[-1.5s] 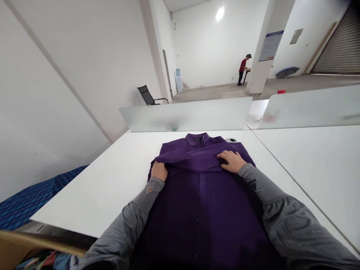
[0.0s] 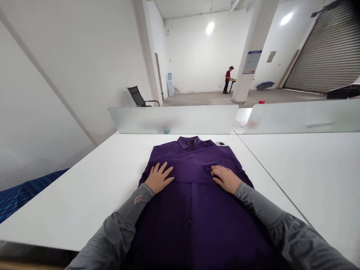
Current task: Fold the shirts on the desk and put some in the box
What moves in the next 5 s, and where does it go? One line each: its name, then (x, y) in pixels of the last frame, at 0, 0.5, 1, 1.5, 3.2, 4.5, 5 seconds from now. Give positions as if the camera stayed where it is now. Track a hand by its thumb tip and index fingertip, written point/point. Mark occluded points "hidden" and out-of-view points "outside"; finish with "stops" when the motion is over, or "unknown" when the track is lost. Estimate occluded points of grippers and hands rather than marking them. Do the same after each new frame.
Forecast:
purple button-up shirt: (191, 197) (191, 193) (191, 194) (189, 196) (197, 185) (201, 203) (204, 199)
left hand: (171, 177)/(173, 166) (165, 154)/(167, 151) (166, 155)/(164, 151) (176, 198)/(177, 183) (135, 162)/(139, 161) (166, 226)/(173, 204) (206, 216)/(205, 198)
right hand: (215, 177)/(211, 176) (220, 161)/(217, 159) (221, 160)/(219, 157) (207, 184)/(205, 172) (263, 159)/(257, 163) (273, 210)/(271, 202) (234, 186)/(233, 180)

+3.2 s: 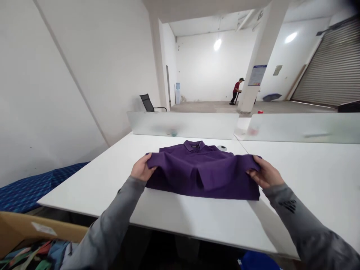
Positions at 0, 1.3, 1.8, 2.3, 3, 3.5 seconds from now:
purple button-up shirt: (200, 173) (202, 188) (205, 185) (168, 186) (175, 181) (163, 186)
left hand: (151, 153)/(155, 153) (174, 203)/(180, 188) (206, 200)/(206, 187) (178, 244)/(180, 217) (152, 189)/(141, 182) (132, 199)/(134, 191)
right hand: (253, 155)/(249, 159) (262, 198)/(262, 194) (229, 175)/(230, 172) (157, 165)/(160, 155) (169, 175)/(169, 169) (167, 163)/(169, 164)

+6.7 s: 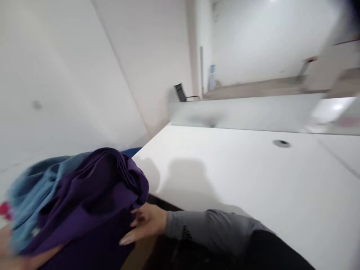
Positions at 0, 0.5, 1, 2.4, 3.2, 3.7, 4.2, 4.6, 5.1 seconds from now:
purple button-up shirt: (96, 199) hidden hidden outside stops
stack of folded shirts: (45, 191) outside hidden outside stops
red plaid shirt: (4, 210) outside hidden (352, 176) (309, 189) outside (346, 175) (241, 182) (243, 192)

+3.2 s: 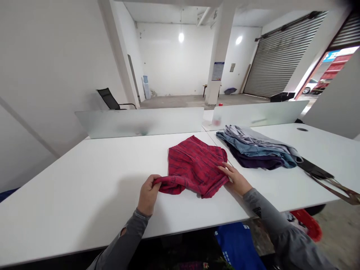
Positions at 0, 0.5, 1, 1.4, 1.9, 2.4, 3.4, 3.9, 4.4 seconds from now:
red plaid shirt: (194, 167) (201, 173) (175, 162) (157, 177) (158, 185) (159, 187) (177, 190) stops
left hand: (162, 180)/(162, 179) (143, 174)/(149, 173) outside (111, 116)/(111, 116) (138, 178)/(129, 187) unknown
right hand: (227, 179)/(219, 169) (239, 143)/(242, 141) (244, 62)/(263, 31) (188, 119)/(184, 112) (168, 163)/(167, 158) (174, 138)/(174, 136) (209, 172)/(207, 169) stops

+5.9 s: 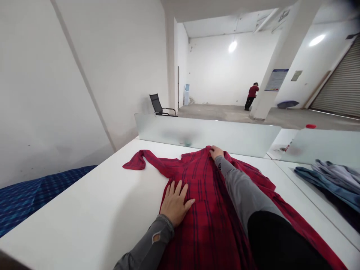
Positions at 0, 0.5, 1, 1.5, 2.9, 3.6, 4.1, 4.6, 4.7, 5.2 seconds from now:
red plaid shirt: (211, 210) (221, 220) (219, 219) (216, 219) outside outside (231, 234) stops
left hand: (193, 200)/(188, 184) (192, 200)/(187, 186) (193, 202)/(192, 189) (193, 202)/(191, 189) outside/(167, 255) outside (240, 213)/(234, 196) unknown
right hand: (210, 151)/(209, 150) (230, 169)/(229, 170) (219, 168)/(220, 168) (215, 160)/(216, 163) outside outside (270, 177)/(267, 178) (276, 191)/(267, 174) (257, 193)/(243, 179) (335, 170)/(330, 171)

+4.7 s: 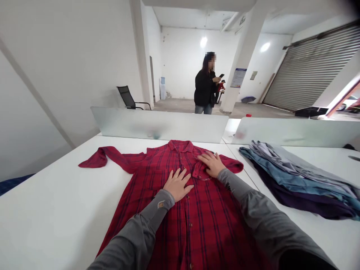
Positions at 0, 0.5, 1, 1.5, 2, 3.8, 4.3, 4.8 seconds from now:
right hand: (209, 169)/(200, 160) (256, 144)/(253, 145) (193, 135)/(192, 132) (202, 171)/(202, 165) (202, 170)/(202, 164) (192, 178)/(191, 169) (205, 165)/(200, 164) (209, 163)/(208, 158)

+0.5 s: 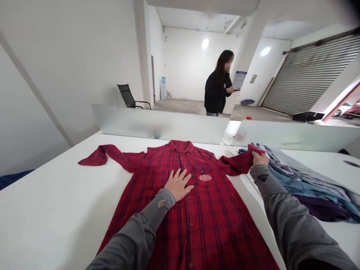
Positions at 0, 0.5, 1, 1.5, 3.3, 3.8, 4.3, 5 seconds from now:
right hand: (255, 146)/(252, 147) (195, 135)/(193, 132) (202, 171)/(201, 165) (201, 171)/(202, 164) (192, 178)/(191, 169) (205, 165)/(200, 164) (209, 163)/(208, 159) (212, 167)/(213, 156)

